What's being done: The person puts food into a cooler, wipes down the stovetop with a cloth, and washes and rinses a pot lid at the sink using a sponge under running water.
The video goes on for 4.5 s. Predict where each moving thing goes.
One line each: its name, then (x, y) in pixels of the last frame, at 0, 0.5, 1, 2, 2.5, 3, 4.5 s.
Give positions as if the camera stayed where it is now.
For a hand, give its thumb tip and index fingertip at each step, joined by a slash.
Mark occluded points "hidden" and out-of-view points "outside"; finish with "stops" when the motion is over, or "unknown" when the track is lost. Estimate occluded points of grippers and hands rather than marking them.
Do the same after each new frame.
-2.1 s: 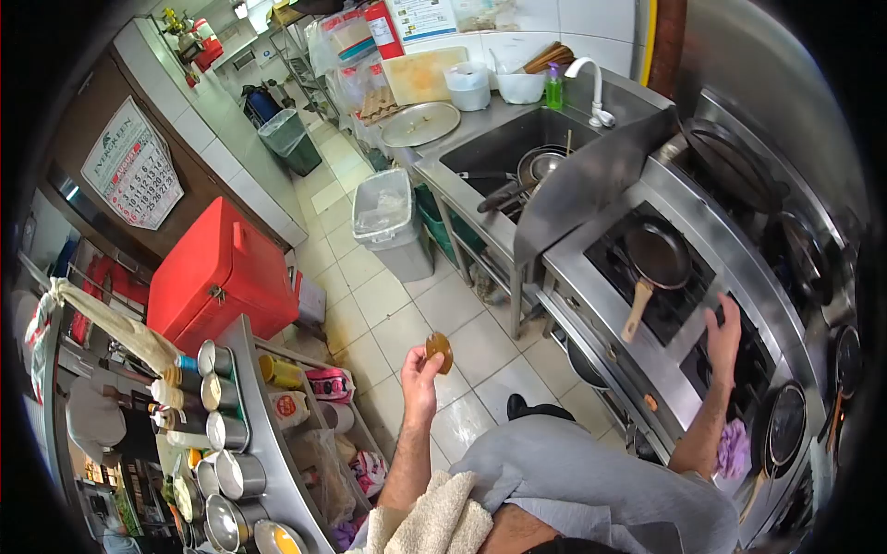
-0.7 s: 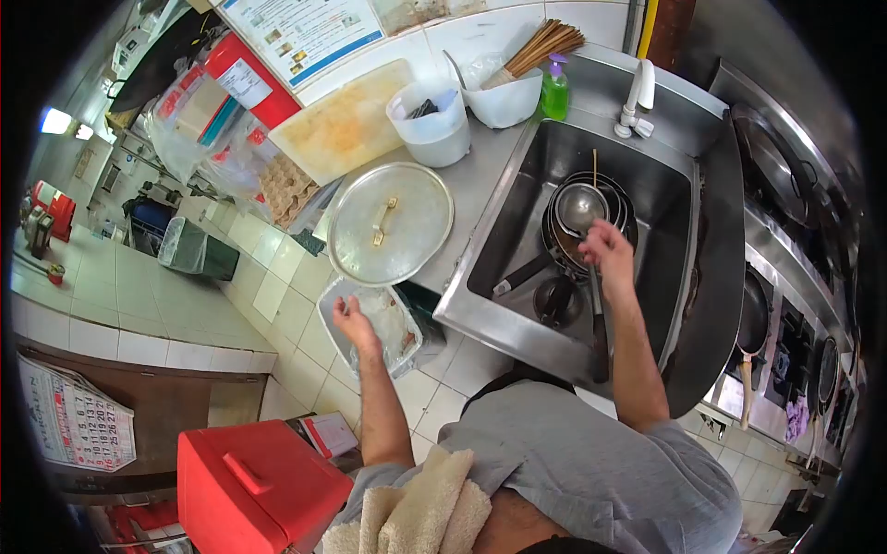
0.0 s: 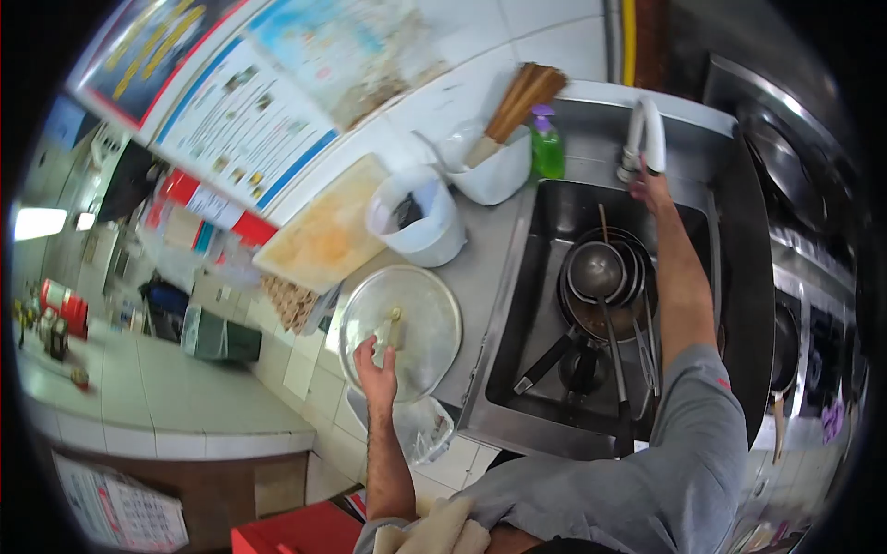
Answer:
round metal pot lid: (401, 332) (401, 331) (491, 345) (625, 287) stops
black scouring pad: (407, 211) (407, 211) (407, 211) (407, 211) (407, 211) (403, 227) (378, 226)
white plastic tub: (416, 217) (416, 217) (416, 217) (416, 217) (413, 216) (418, 229) (425, 238)
left hand: (390, 351)/(374, 340) (402, 327)/(388, 312) (495, 339)/(491, 323) (633, 267)/(629, 266) (430, 225)/(413, 213) (422, 264)/(415, 246) (383, 231)/(374, 220)
right hand: (641, 159)/(642, 157) (645, 164)/(649, 165) (637, 194)/(639, 186) (653, 190)/(660, 171) (642, 161)/(637, 163) (408, 229)/(404, 207) (410, 214)/(401, 207)

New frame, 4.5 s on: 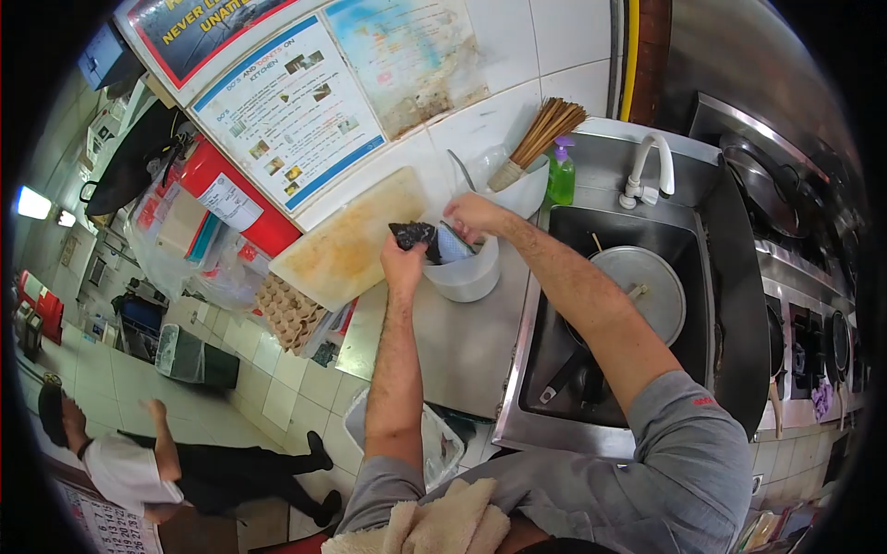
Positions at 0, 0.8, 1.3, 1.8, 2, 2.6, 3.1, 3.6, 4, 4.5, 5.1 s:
round metal pot lid: (633, 295) (633, 295) (633, 295) (626, 300) (619, 290) (593, 312) (536, 352) (524, 364) (516, 369) (524, 364) (530, 360)
blue and grey sponge: (453, 244) (481, 173) (642, 282) (648, 288) (667, 264) (551, 251) (462, 330) (466, 321) (537, 401) (507, 300) (489, 399)
black scouring pad: (413, 238) (411, 199) hidden hidden hidden hidden hidden hidden hidden hidden hidden
left hand: (425, 241)/(416, 229) (428, 200)/(410, 195) (583, 303)/(575, 295) (587, 279)/(585, 277) (587, 272)/(586, 272) (548, 309)/(544, 309) (476, 372)/(477, 367) (446, 379)/(459, 377) (457, 374)/(454, 369) (456, 374)/(453, 379) (460, 373)/(455, 377)
right hand: (453, 226)/(440, 220) (490, 171)/(491, 146) (630, 284)/(641, 280) (643, 299)/(638, 290) (650, 269)/(657, 256) (543, 263)/(556, 241) (466, 346)/(465, 314) (468, 326)/(470, 314) (544, 416)/(527, 396) (518, 307)/(512, 294) (498, 409)/(492, 400)

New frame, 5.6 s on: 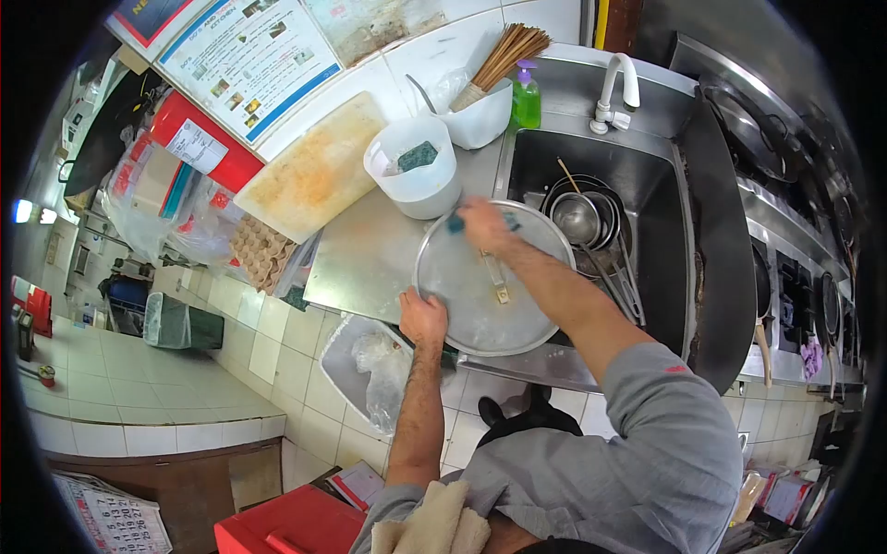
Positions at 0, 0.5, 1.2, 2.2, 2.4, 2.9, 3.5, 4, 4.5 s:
round metal pot lid: (495, 277) (491, 277) (491, 276) (576, 256) (574, 318) (556, 344) (551, 324) (527, 303) (525, 292)
blue and grey sponge: (464, 222) (533, 255) (505, 336) (683, 208) (673, 265) (553, 288) (597, 242) (492, 225) (529, 217)
left hand: (428, 296)/(414, 288) (428, 297)/(409, 284) (422, 295)/(409, 287) (525, 284)/(522, 280) (539, 354)/(540, 354) (509, 376)/(511, 379) (486, 338)/(489, 329) (439, 280)/(443, 287) (441, 273)/(444, 277)
right hand: (468, 221)/(462, 217) (547, 263)/(539, 248) (518, 339)/(501, 331) (664, 196)/(657, 191) (662, 265)/(659, 262) (550, 303)/(554, 280) (584, 248)/(590, 239) (497, 235)/(499, 222) (536, 228)/(536, 214)

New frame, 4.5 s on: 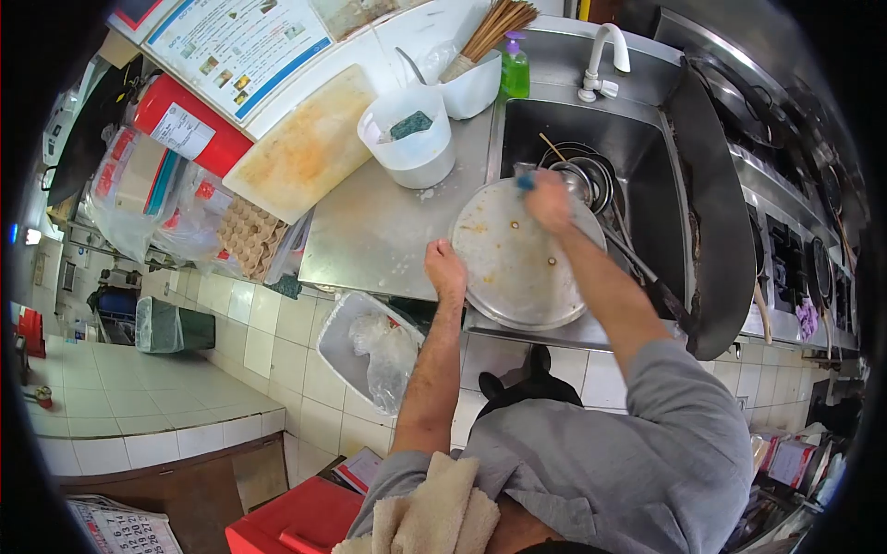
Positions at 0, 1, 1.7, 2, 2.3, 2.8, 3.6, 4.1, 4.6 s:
blue and grey sponge: (527, 180) (547, 176) (515, 296) (556, 187) (464, 194) (442, 224) (447, 242) (581, 281) (482, 181)
left hand: (442, 239)/(445, 243) (453, 230)/(446, 240) (455, 226)/(450, 238) (454, 228)/(449, 238) (449, 231)/(448, 244) (446, 228)/(448, 241) (440, 233)/(447, 240) (447, 233)/(449, 242) (440, 236)/(446, 244)
right hand: (534, 191)/(533, 177) (549, 188)/(552, 181) (526, 315)/(515, 283) (558, 200)/(562, 189) (476, 203)/(473, 189) (453, 230)/(446, 216) (456, 258)/(449, 238) (589, 295)/(578, 274) (482, 196)/(480, 180)

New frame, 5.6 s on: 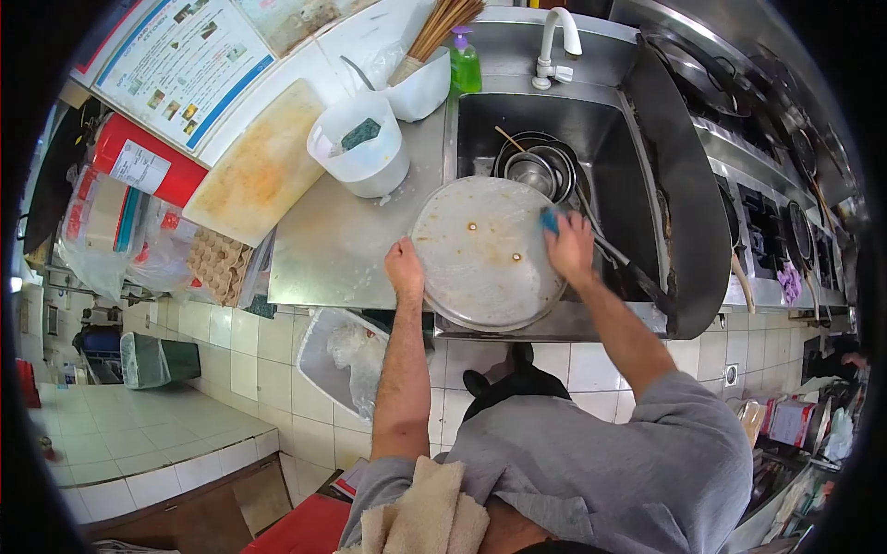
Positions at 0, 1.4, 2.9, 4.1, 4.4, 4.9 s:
round metal pot lid: (489, 253) (506, 204) (549, 164) (546, 164) (546, 164) (563, 161)
blue and grey sponge: (552, 222) (330, 136) stops
left hand: (403, 238)/(409, 248) (460, 196)/(452, 193) (456, 145)/(446, 129) (503, 247)/(500, 225) (550, 151)/(547, 136) (559, 87)/(563, 88)
right hand: (548, 237)/(555, 215) (561, 63)/(566, 73) (503, 153)/(501, 142) (536, 151)/(535, 143) (568, 96)/(564, 90) (592, 179)/(593, 177)

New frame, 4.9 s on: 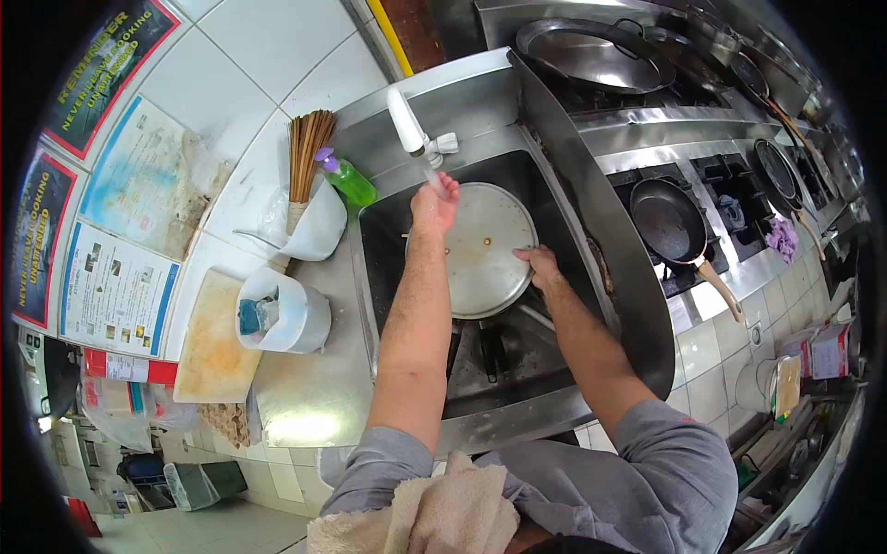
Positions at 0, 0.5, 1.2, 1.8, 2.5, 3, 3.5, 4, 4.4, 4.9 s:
round metal pot lid: (473, 249) (471, 254) (420, 257) (453, 265) (460, 262) (445, 227) (439, 247) (453, 254) (457, 266) (482, 217)
left hand: (435, 174)/(441, 172) (414, 253)/(390, 254) (363, 259)/(360, 264) (465, 335)/(459, 328) (430, 151)/(437, 152) (375, 185)/(357, 177) (385, 250)/(365, 238) (525, 256)/(526, 235) (460, 192)/(444, 192) (412, 219)/(411, 219)
right hand: (514, 251)/(517, 244) (520, 246)/(522, 230) (489, 248)/(488, 252) (513, 256)/(508, 238) (508, 247)/(503, 241) (514, 244)/(495, 241) (510, 237)/(504, 234) (529, 243)/(515, 242) (514, 248)/(505, 249) (554, 222)/(544, 218)

